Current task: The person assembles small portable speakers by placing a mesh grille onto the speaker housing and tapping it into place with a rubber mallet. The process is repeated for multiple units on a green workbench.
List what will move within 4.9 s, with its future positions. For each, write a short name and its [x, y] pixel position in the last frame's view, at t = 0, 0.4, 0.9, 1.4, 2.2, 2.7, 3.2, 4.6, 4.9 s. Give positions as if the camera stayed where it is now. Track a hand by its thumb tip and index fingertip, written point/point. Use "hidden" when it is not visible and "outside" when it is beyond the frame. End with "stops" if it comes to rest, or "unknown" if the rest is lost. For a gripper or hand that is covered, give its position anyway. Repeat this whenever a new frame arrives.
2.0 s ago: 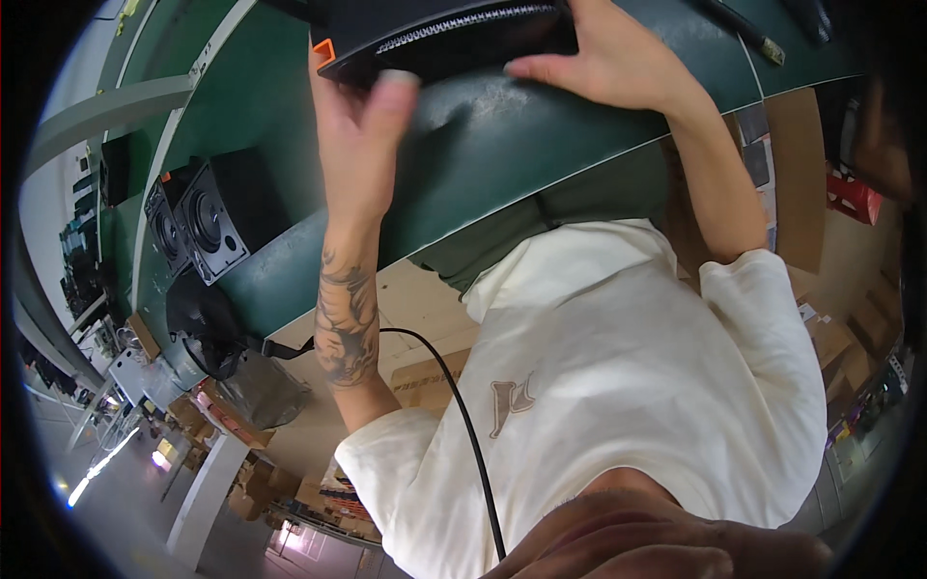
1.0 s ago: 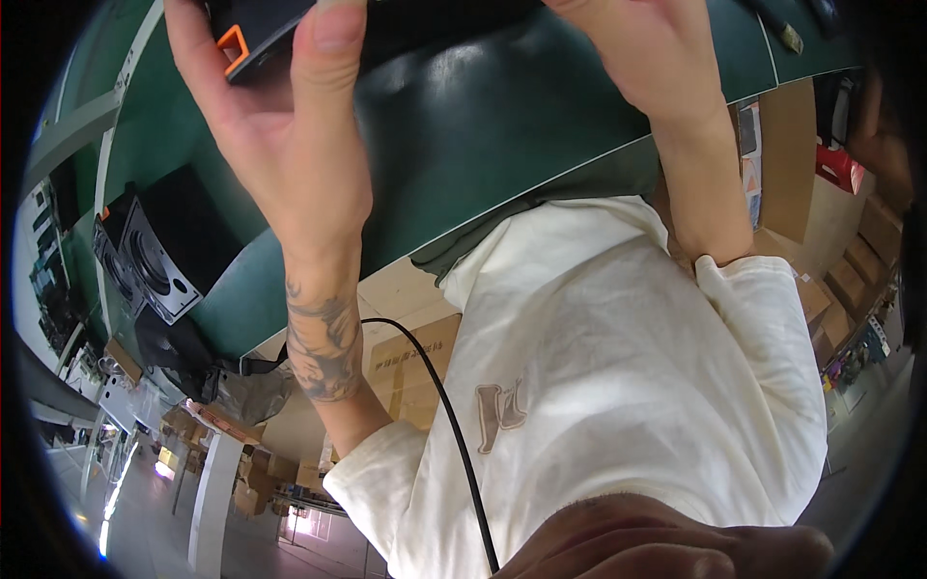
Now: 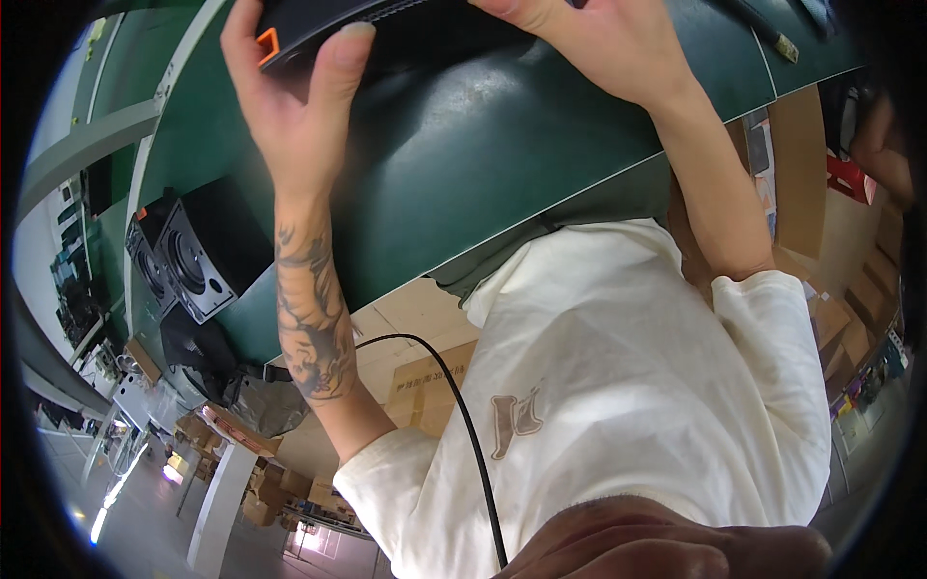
black portable speaker: [398, 26] [433, 28] [461, 22] [447, 18] [417, 22] [404, 22] [397, 19] [474, 9] [442, 12]
yellow-tipped rubber mallet: [753, 20] [753, 20] [753, 20] [753, 20] [753, 20] outside outside [319, 81] [300, 47]
left hand: [347, 36]/outside [403, 9]/outside [423, 47]/outside [403, 38]/outside outside [329, 16]/outside [384, 48]/outside [281, 14]/outside [274, 27]/[222, 3]

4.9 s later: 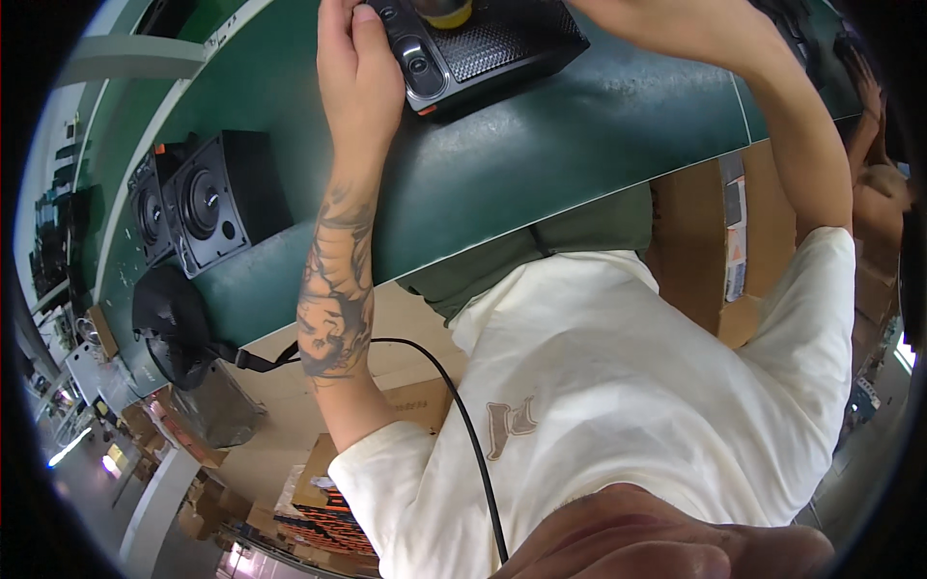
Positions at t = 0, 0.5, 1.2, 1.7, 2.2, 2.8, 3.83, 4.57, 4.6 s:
black portable speaker: [481, 46] [461, 41] [483, 30] [468, 4] [354, 25] outside outside stops
black portable speaker: hidden hidden hidden hidden hidden hidden outside [535, 46] [531, 52]
yellow-tipped rubber mallet: [456, 9] outside [713, 59] [701, 44] stops
left hand: [378, 2]/outside [360, 13]/outside [491, 36]/outside [484, 70]/outside [331, 60]/outside unknown
right hand: outside outside [700, 54]/[701, 31] [679, 95]/[665, 76] [681, 102]/[667, 85] [695, 120]/[688, 101] [724, 129]/[710, 120] [557, 130]/[547, 118] [553, 123]/[547, 116]

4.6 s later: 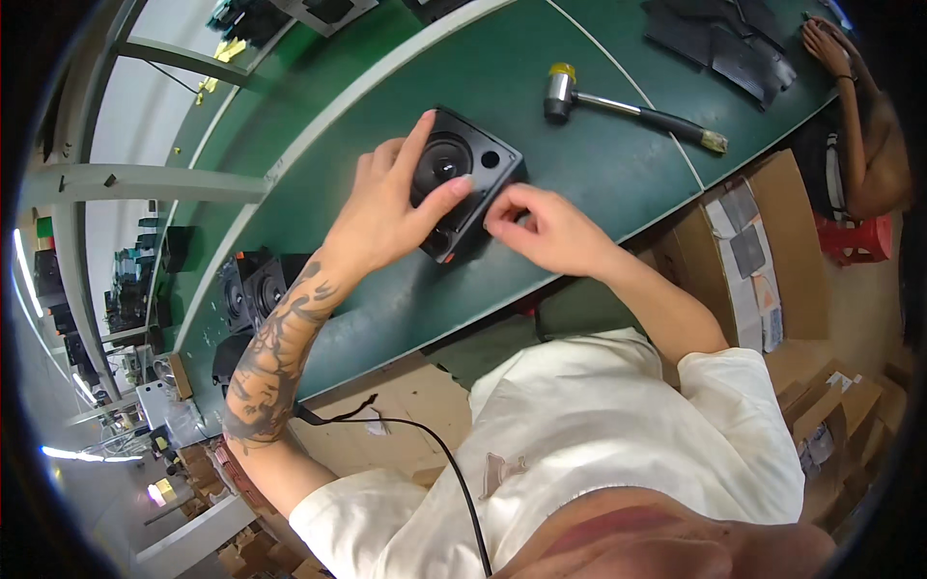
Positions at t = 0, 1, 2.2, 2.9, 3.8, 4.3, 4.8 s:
black portable speaker: [463, 179] [426, 218] [441, 211] [450, 216] [456, 232] [452, 219] [430, 192]
black mesh grille: hidden [735, 60] [647, 100] [442, 200] [447, 213] [437, 202] [435, 193]
left hand: [453, 201]/[421, 118] [341, 213]/[360, 190] [370, 217]/[360, 183] [406, 212]/[392, 171] [395, 206]/[392, 169] [391, 200]/[394, 177] [417, 220]/[360, 179]
right hand: [495, 229]/[493, 224] [736, 79]/[730, 35] [647, 106]/[663, 48] [479, 222]/[405, 190] [476, 221]/[404, 207] [447, 186]/[405, 159] [458, 190]/[424, 120]

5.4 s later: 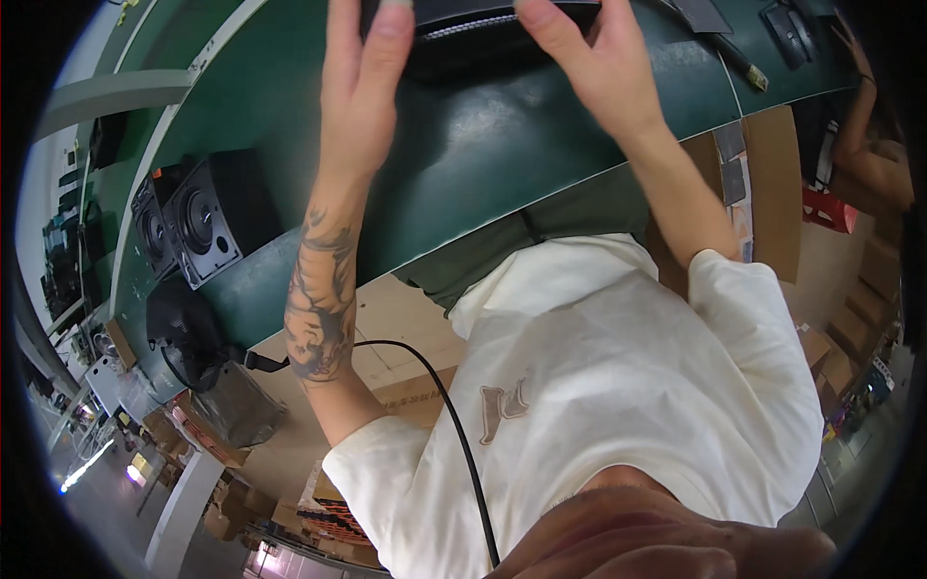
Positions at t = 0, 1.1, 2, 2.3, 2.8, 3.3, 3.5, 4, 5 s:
black portable speaker: [478, 26] [475, 36] [470, 31] [458, 25] [438, 33] [435, 38] [442, 40] [454, 29] [468, 39]
yellow-tipped rubber mallet: [724, 48] [724, 48] [724, 48] [724, 48] [673, 13] [761, 28] hidden hidden [386, 43]
black mesh grille: [475, 26] [469, 29] [471, 22] [446, 23] [412, 27] [419, 41] [428, 40] [446, 27] [472, 38]
left hand: [402, 18]/outside [440, 18]/outside [432, 35]/outside [398, 8]/outside outside [356, 21]/outside [373, 25]/outside [413, 8]/outside outside
right hand: [522, 9]/outside [519, 10]/outside [501, 17]/outside outside outside outside outside outside [442, 1]/outside

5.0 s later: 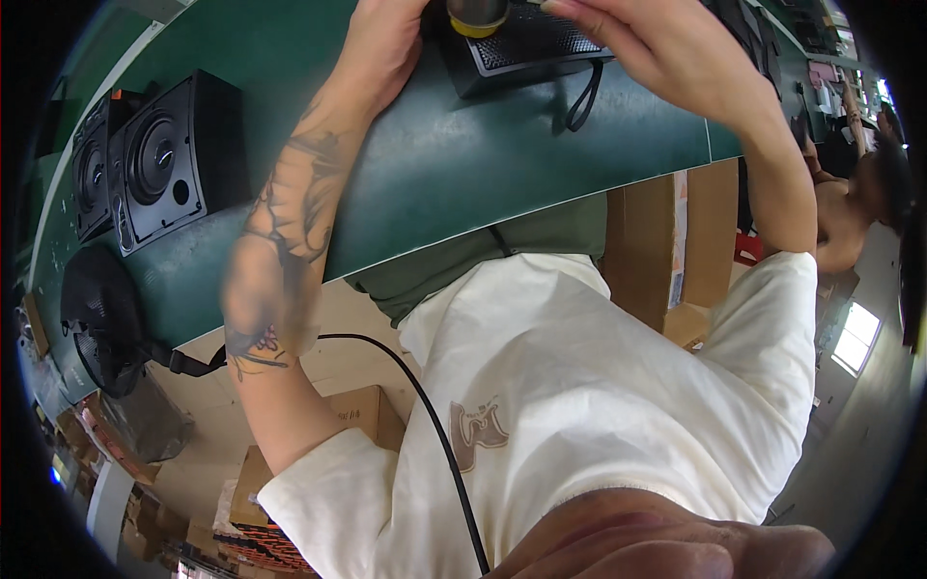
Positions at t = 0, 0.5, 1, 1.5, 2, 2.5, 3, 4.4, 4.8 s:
black portable speaker: [524, 41] [524, 43] [519, 47] [503, 52] [509, 44] [500, 27] outside outside outside
black portable speaker: hidden hidden hidden hidden hidden hidden hidden outside [508, 53]
yellow-tipped rubber mallet: [521, 7] [501, 9] [605, 43] [564, 40] [597, 29] [679, 110] [691, 117] stops
black mesh grille: [529, 41] [528, 37] [503, 39] [515, 45] [504, 31] [505, 26] hidden hidden hidden
left hand: outside outside outside outside outside [483, 114]/outside unknown
right hand: outside outside [634, 63]/[620, 28] [598, 54]/[583, 10] [664, 40]/[653, 21] [668, 110]/[664, 88] [600, 196]/[608, 178] [611, 179]/[608, 156] [713, 54]/[722, 44]

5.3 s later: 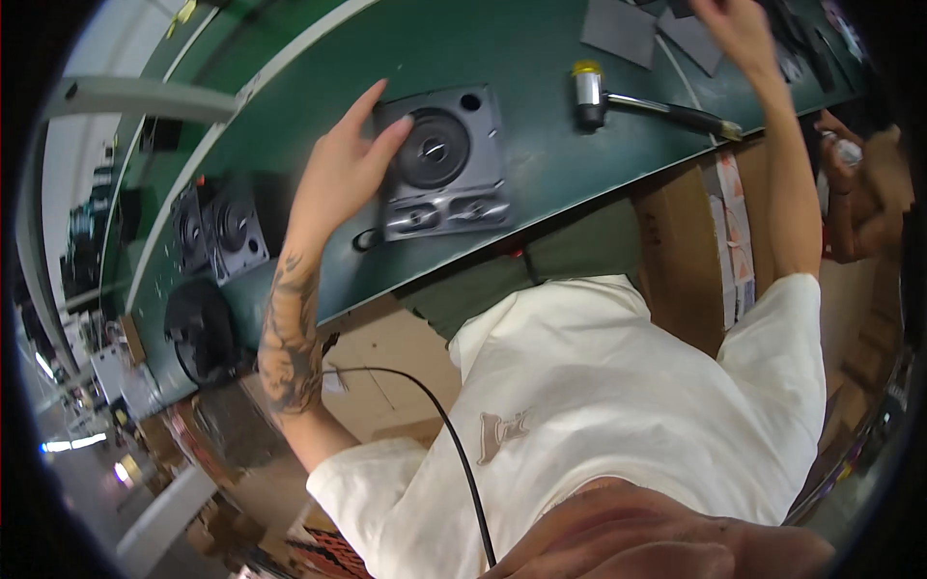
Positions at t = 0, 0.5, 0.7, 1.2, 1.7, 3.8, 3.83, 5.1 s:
black portable speaker: [439, 159] [483, 164] [481, 156] [472, 153] [478, 156] [478, 159] [478, 161] [430, 107]
black mesh grille: [695, 6] [466, 124] [469, 128] [460, 133] [467, 134] [469, 138] [469, 141] [434, 118]
left hand: [409, 130]/[376, 88] [411, 154]/[386, 104] [433, 161]/[395, 106] [417, 145]/[392, 99] [403, 142]/[389, 99] [450, 179]/[397, 106] [454, 181]/[399, 106] [346, 154]/[308, 110]
right hand: outside [525, 95]/[530, 110] [523, 109]/[535, 119] [500, 165]/[454, 71] [527, 166]/[458, 86] [518, 157]/[447, 104] [516, 157]/[444, 102] [494, 97]/[515, 9]

